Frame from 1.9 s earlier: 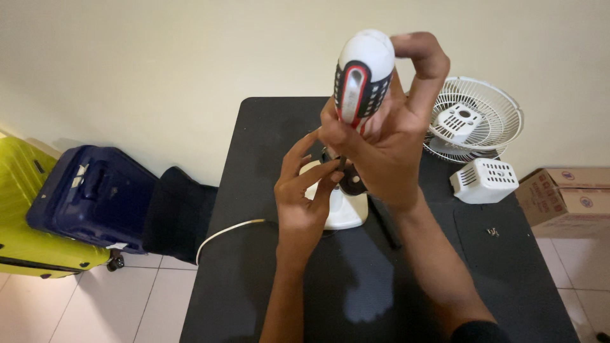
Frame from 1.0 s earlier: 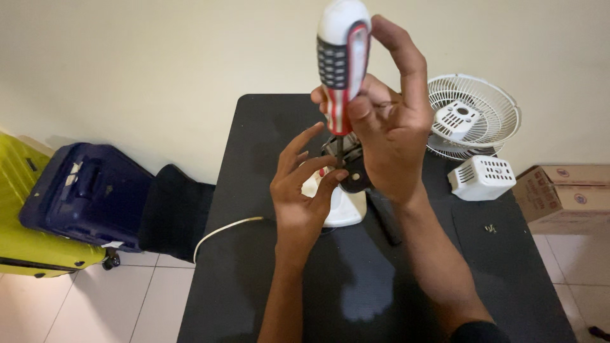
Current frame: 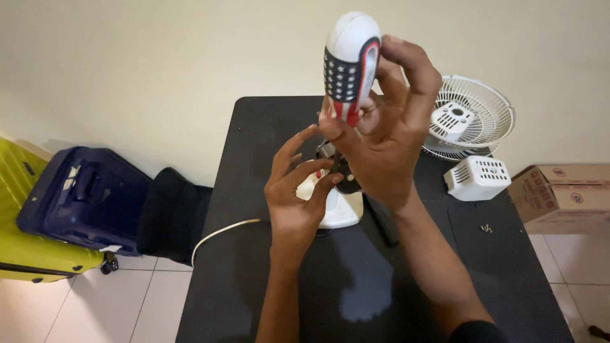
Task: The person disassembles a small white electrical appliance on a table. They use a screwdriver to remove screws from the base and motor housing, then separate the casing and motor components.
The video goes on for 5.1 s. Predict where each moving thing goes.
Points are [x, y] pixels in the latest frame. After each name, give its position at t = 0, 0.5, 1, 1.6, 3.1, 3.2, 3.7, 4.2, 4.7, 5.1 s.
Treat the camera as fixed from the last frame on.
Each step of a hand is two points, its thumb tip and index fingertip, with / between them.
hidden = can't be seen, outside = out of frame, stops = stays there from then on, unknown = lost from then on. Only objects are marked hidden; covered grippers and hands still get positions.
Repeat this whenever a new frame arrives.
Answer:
stars-and-stripes screwdriver: [347, 90] [354, 87] [353, 86] [355, 86] [349, 85] [352, 80] [355, 82] [337, 87] [356, 80] [317, 93]
left hand: [343, 175]/[334, 163] [330, 175]/[327, 160] [335, 176]/[332, 161] [332, 177]/[332, 161] [332, 177]/[332, 160] [333, 177]/[332, 160] [334, 177]/[334, 159] [332, 176]/[330, 162] [344, 179]/[333, 161] [332, 173]/[327, 159]
right hand: [323, 114]/[386, 43] [326, 114]/[395, 32] [347, 107]/[387, 25] [358, 106]/[342, 53] [364, 107]/[322, 77] [373, 98]/[332, 68] [361, 99]/[333, 74] [371, 98]/[341, 63] [344, 106]/[316, 61] [321, 122]/[319, 72]

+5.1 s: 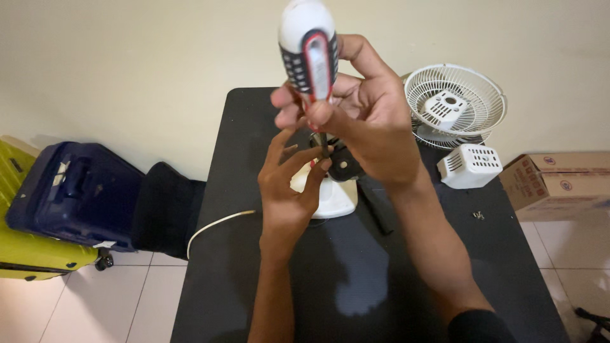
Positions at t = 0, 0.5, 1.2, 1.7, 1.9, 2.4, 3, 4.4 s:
stars-and-stripes screwdriver: [313, 76] [306, 69] [350, 58] [362, 52] [353, 53] [354, 55] [363, 58] [341, 84]
left hand: [328, 161]/[323, 148] [326, 158]/[329, 146] [287, 249]/[277, 222] [308, 265]/[296, 237] [319, 259]/[305, 230] [314, 224]/[290, 191] [343, 159]/[337, 143] [330, 157]/[326, 143]
right hand: [317, 106]/[314, 56] [323, 96]/[342, 16] [316, 80]/[334, 26] [324, 80]/[344, 24] [323, 86]/[339, 33] [368, 70]/[340, 33] [337, 87]/[405, 2] [343, 115]/[383, 29]

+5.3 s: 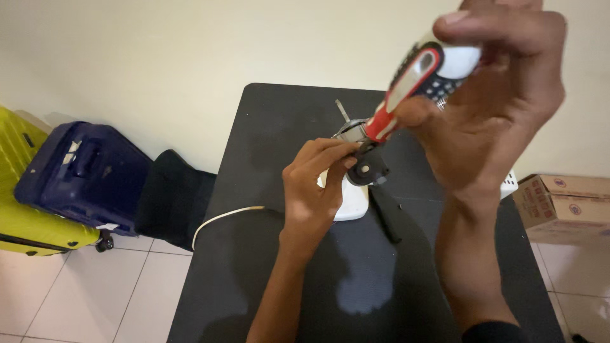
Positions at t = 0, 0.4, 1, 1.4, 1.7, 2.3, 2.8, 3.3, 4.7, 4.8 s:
stars-and-stripes screwdriver: [412, 93] [384, 79] [410, 76] [387, 107] [395, 95] [402, 80] [381, 69] [378, 73] [400, 87] [402, 88]
left hand: [351, 156]/[356, 142] [353, 154]/[358, 140] [362, 157]/[363, 145] [362, 157]/[364, 148] [363, 161]/[364, 148] [359, 159]/[364, 145] [360, 156]/[360, 141] [359, 157]/[360, 136] [360, 169]/[351, 149] [358, 171]/[350, 152]
right hand: [396, 107]/[450, 21] [403, 80]/[428, 17] [398, 78]/outside [364, 125]/[433, 42] [394, 99]/[433, 20] [381, 86]/outside [395, 66]/outside [403, 83]/outside [382, 89]/[451, 6] [373, 85]/[449, 8]

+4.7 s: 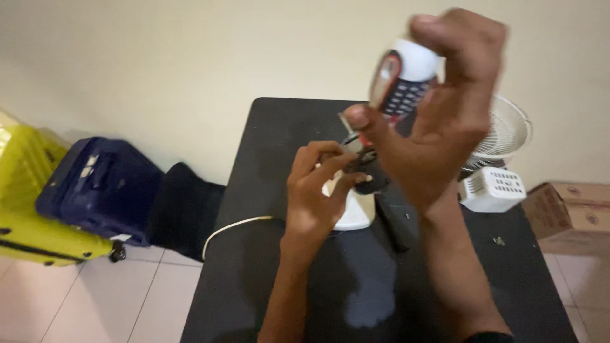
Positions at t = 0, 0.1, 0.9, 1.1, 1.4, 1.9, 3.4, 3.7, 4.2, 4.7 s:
stars-and-stripes screwdriver: [395, 95] [396, 96] [379, 100] [391, 102] [393, 99] [461, 82] [529, 245] [546, 239] [466, 228] [505, 247]
small metal screw: hidden hidden hidden hidden hidden hidden [459, 230] [496, 219] [516, 193] hidden
left hand: [363, 174]/[354, 155] [361, 176]/[353, 158] [367, 179]/[354, 163] [364, 177]/[356, 164] [360, 179]/[356, 164] [369, 178]/[354, 171] [470, 238]/[452, 241] [493, 259]/[480, 212] [470, 256]/[466, 271] [496, 278]/[476, 248]
right hand: [378, 98]/[437, 23] [370, 94]/[435, 24] [397, 102]/[442, 27] [390, 108]/[433, 42] [395, 108]/[435, 57] [491, 79]/[494, 37] [475, 249]/[480, 233] [503, 224]/[511, 216] [549, 179]/[541, 178] [440, 159]/[440, 158]

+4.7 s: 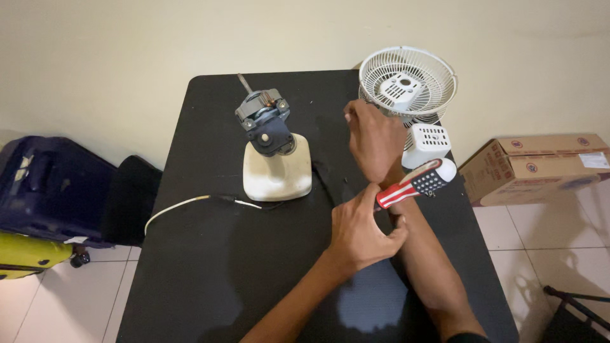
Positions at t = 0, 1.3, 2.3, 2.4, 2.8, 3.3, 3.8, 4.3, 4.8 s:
stars-and-stripes screwdriver: [408, 188] [333, 194] [332, 202] [329, 196] [326, 143] [308, 139] [311, 138] [310, 141] [338, 125]
fan motor on white base: [274, 149] [274, 149] [274, 149] [274, 149] [274, 149] [273, 145] [274, 142] [276, 137] [278, 136]
black gearbox cover: [269, 137] [269, 137] [269, 137] [269, 137] [269, 137] [269, 137] [275, 131] [287, 126] [295, 124]
left hand: [402, 218]/[384, 193] [321, 202]/[306, 196] [315, 208]/[307, 199] [315, 221]/[307, 200] [258, 139]/[243, 131] [245, 113]/[227, 70] [261, 130]/[256, 87] [272, 130]/[255, 92] [278, 134]/[256, 89]
right hand: [349, 113]/[350, 112] [345, 178]/[350, 173] [341, 239]/[314, 197] [341, 226]/[320, 185] [336, 142]/[333, 124] [278, 154]/[289, 118] [282, 148]/[285, 108] [279, 145]/[290, 111] [304, 135]/[307, 106]

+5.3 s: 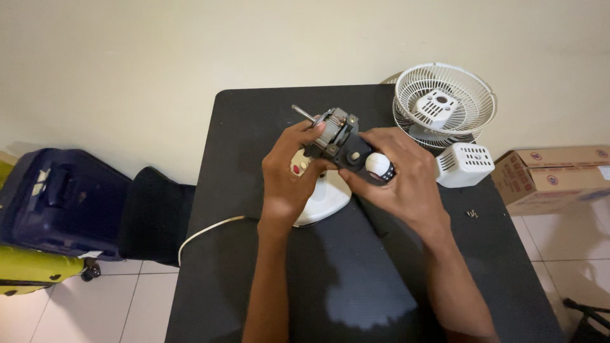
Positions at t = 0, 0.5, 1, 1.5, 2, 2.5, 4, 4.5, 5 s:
stars-and-stripes screwdriver: [379, 167] [380, 173] [376, 162] [378, 162] [384, 161] [391, 158] [468, 166] [462, 162] [437, 170]
black gearbox cover: [356, 155] [355, 157] [354, 154] [356, 154] [356, 153] [354, 159] [430, 174] [421, 160] [416, 161]
left hand: [332, 158]/[320, 123] [332, 156]/[320, 124] [332, 160]/[322, 128] [331, 160]/[324, 128] [342, 178]/[327, 133] [346, 166]/[346, 149] [440, 183]/[433, 171] [425, 161]/[424, 154] [414, 164]/[419, 139]
right hand: [344, 174]/[362, 137] [344, 174]/[352, 146] [350, 169]/[359, 151] [352, 169]/[359, 149] [356, 169]/[361, 148] [355, 166]/[360, 153] [450, 175]/[449, 167] [440, 170]/[443, 166] [429, 184]/[429, 177]

